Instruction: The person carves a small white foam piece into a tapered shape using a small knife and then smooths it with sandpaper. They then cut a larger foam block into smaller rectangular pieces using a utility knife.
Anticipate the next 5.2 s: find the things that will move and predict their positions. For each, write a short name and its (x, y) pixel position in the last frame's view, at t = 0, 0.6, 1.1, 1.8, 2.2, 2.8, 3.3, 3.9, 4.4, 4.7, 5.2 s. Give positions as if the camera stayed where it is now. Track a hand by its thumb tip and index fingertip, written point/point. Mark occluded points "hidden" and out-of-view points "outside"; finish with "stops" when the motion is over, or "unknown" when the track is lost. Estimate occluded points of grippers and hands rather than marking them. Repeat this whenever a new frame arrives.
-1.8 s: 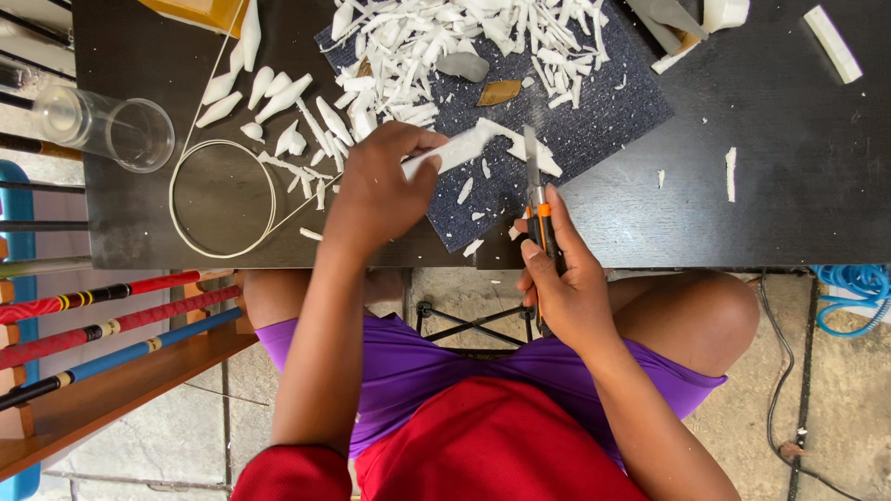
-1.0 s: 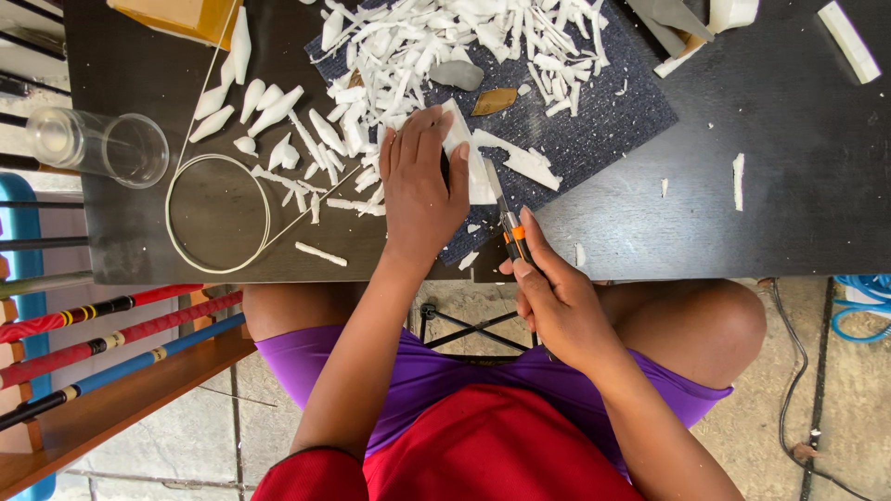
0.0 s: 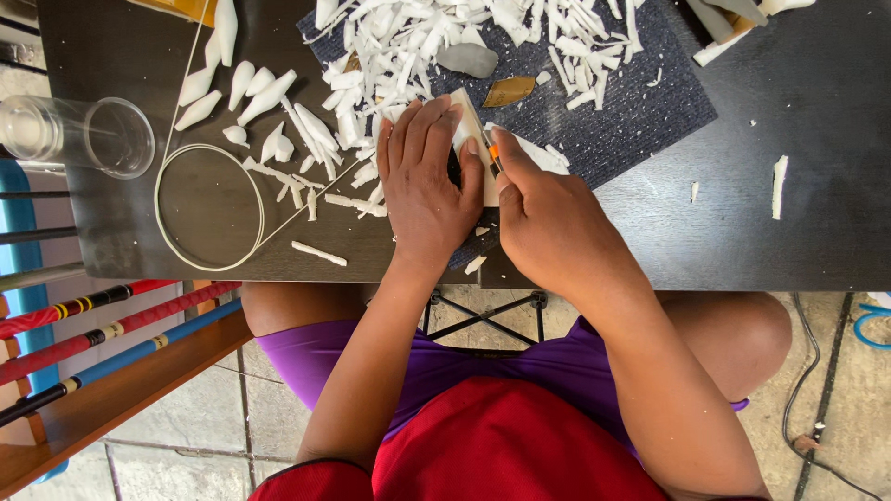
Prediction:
orange and black utility knife: (496, 157) (481, 142) (493, 166) (516, 196) (515, 208) (521, 235) (512, 207) (519, 246) (533, 263) (520, 237) (506, 198)
right hand: (505, 177)/(490, 127) (495, 167)/(486, 119) (511, 194)/(498, 145) (532, 231)/(520, 170) (529, 247)/(520, 183) (527, 273)/(528, 209) (522, 266)/(517, 194) (531, 287)/(525, 219) (542, 309)/(542, 244) (526, 278)/(526, 214) (513, 242)/(514, 178)

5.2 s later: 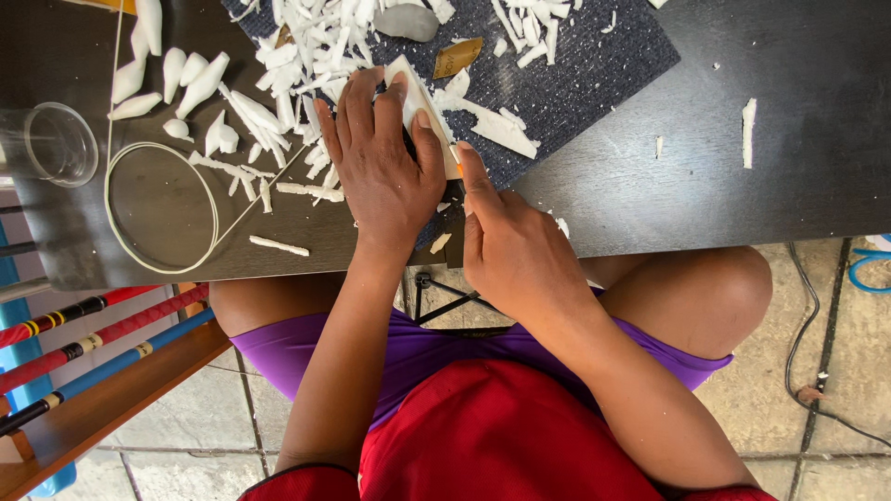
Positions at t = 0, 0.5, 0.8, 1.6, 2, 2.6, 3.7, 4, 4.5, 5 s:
orange and black utility knife: (459, 168) (461, 166) (461, 166) (459, 157) (447, 137) (480, 202) (481, 176) (486, 174) (491, 153) (491, 84)
white foam block: (423, 114) (424, 115) (426, 114) (427, 113) (422, 113) (426, 114) (424, 118) (424, 122) (416, 125) (401, 130)
left hand: (417, 113)/(406, 88) (415, 116)/(406, 93) (416, 112)/(407, 88) (415, 112)/(408, 86) (417, 114)/(409, 86) (417, 112)/(409, 83) (402, 117)/(402, 87) (401, 133)/(425, 87) (386, 130)/(409, 138) (372, 147)/(407, 127)
right hand: (473, 215)/(465, 146) (483, 213)/(462, 146) (490, 231)/(471, 164) (482, 229)/(471, 154) (466, 189)/(456, 128) (502, 259)/(485, 188) (490, 212)/(483, 151) (497, 208)/(490, 150) (488, 180)/(483, 145) (490, 94)/(468, 81)

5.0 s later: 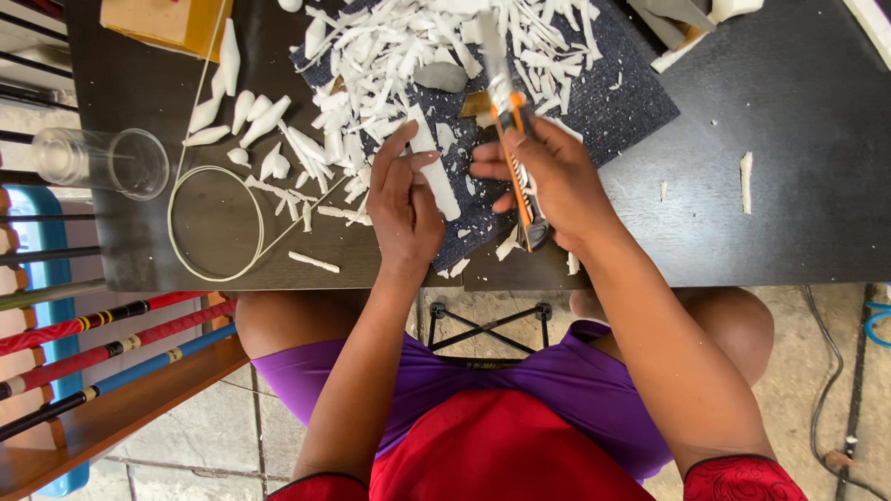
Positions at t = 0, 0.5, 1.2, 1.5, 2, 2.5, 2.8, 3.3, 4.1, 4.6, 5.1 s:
orange and black utility knife: (511, 128) (490, 119) (478, 90) (501, 76) (534, 87) (538, 86) (530, 93) (490, 130) (504, 118) (512, 115) (507, 125)
white foam block: (432, 163) (429, 154) (428, 153) (427, 148) (435, 132) (425, 137) (406, 141) (411, 143) (435, 133) (438, 147) (434, 145)
left hand: (405, 176)/(437, 161) (420, 160)/(425, 138) (405, 166)/(426, 134) (452, 163)/(435, 130) (427, 171)/(395, 142) (427, 169)/(405, 132) (416, 167)/(344, 105) (426, 165)/(389, 123) (438, 164)/(394, 137) (433, 175)/(400, 173) (431, 168)/(401, 145)
right hand: (509, 136)/(491, 125) (492, 133)/(477, 118) (480, 107)/(467, 83) (501, 98)/(493, 68) (535, 118)/(526, 77) (538, 116)/(529, 73) (530, 122)/(521, 81) (490, 157)/(475, 122) (504, 142)/(491, 107) (512, 139)/(501, 104) (512, 154)/(505, 110)

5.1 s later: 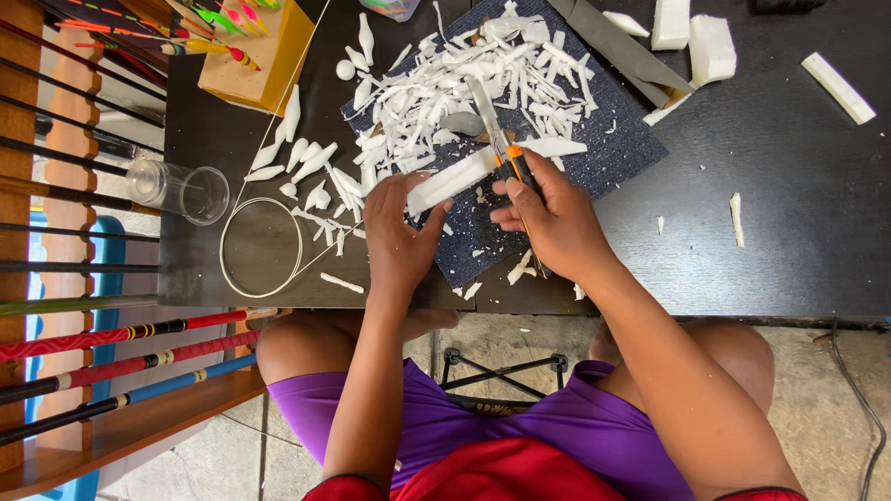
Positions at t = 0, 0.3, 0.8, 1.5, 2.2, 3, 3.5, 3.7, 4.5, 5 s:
orange and black utility knife: (512, 163) (509, 196) (501, 211) (507, 201) (499, 187) (506, 207) (500, 200) (497, 191) (512, 210) (502, 210)
white foam block: (451, 180) (451, 176) (464, 173) (473, 167) (476, 166) (475, 167) (472, 167) stops
left hand: (448, 199)/(423, 178) (451, 190)/(431, 158) (476, 177)/(459, 174) (484, 172)/(473, 147) (482, 167)/(472, 154) (481, 169)/(468, 159) (480, 169)/(467, 160) (479, 168)/(468, 158) (473, 165)/(462, 162) (470, 163)/(459, 164)
right hand: (515, 185)/(511, 151) (509, 221)/(515, 170) (504, 239)/(506, 192) (517, 253)/(513, 198) (524, 251)/(511, 188) (513, 272)/(513, 204) (513, 268)/(510, 201) (512, 257)/(506, 195) (516, 275)/(520, 207) (507, 276)/(508, 205)

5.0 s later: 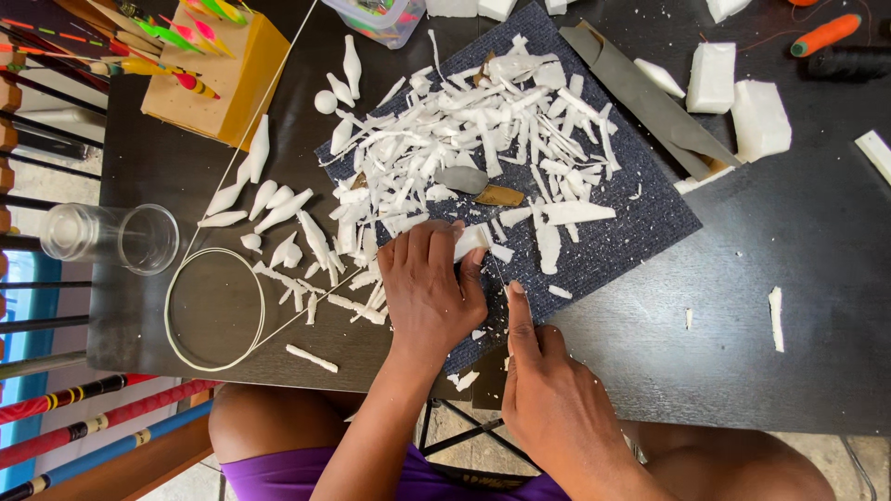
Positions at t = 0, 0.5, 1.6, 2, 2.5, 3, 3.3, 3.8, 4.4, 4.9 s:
orange and black utility knife: (507, 288) (503, 289) (503, 292) (498, 284) (491, 271) (484, 259) (485, 260) (504, 301) (529, 304) (540, 278)
white foam block: (471, 242) (467, 241) (468, 239) (465, 236) (465, 237) (470, 238) (471, 240) (472, 237) (467, 240) (412, 246)
left hand: (475, 247)/(459, 239) (471, 246)/(459, 235) (466, 249)/(461, 237) (463, 248)/(459, 238) (462, 250)/(460, 238) (461, 246)/(459, 235) (456, 251)/(458, 242) (457, 249)/(460, 243) (458, 253)/(462, 231) (428, 244)/(437, 210)
right hand: (511, 369)/(515, 284) (513, 368)/(513, 285) (510, 365)/(511, 287) (506, 360)/(508, 279) (504, 346)/(504, 271) (500, 331)/(497, 260) (503, 335)/(499, 262) (519, 378)/(514, 298) (548, 354)/(533, 283) (547, 320)/(553, 254)

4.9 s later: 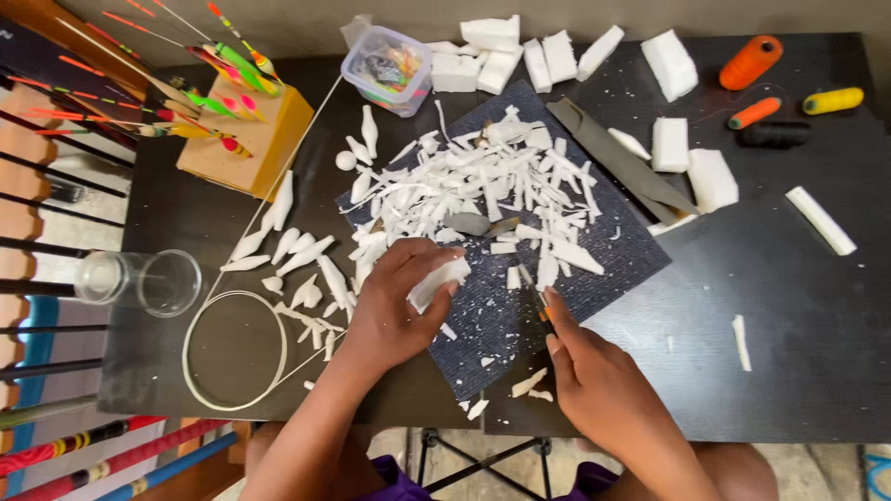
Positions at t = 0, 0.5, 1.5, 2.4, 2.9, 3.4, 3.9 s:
orange and black utility knife: (543, 309) (542, 309) (532, 330) (509, 339) (504, 340) (507, 346) (503, 333)
white foam block: (437, 284) (455, 292) (475, 299) (460, 296) (467, 292) stops
left hand: (450, 282)/(458, 253) (468, 313)/(454, 273) (477, 311)/(471, 284) (461, 318)/(447, 265) (470, 307)/(464, 281) (470, 310)/(465, 279) (474, 310)/(461, 285)
right hand: (551, 346)/(551, 288) (549, 349)/(548, 289) (537, 373)/(539, 307) (516, 375)/(512, 322) (514, 376)/(507, 321) (517, 382)/(509, 328) (510, 375)/(507, 311)

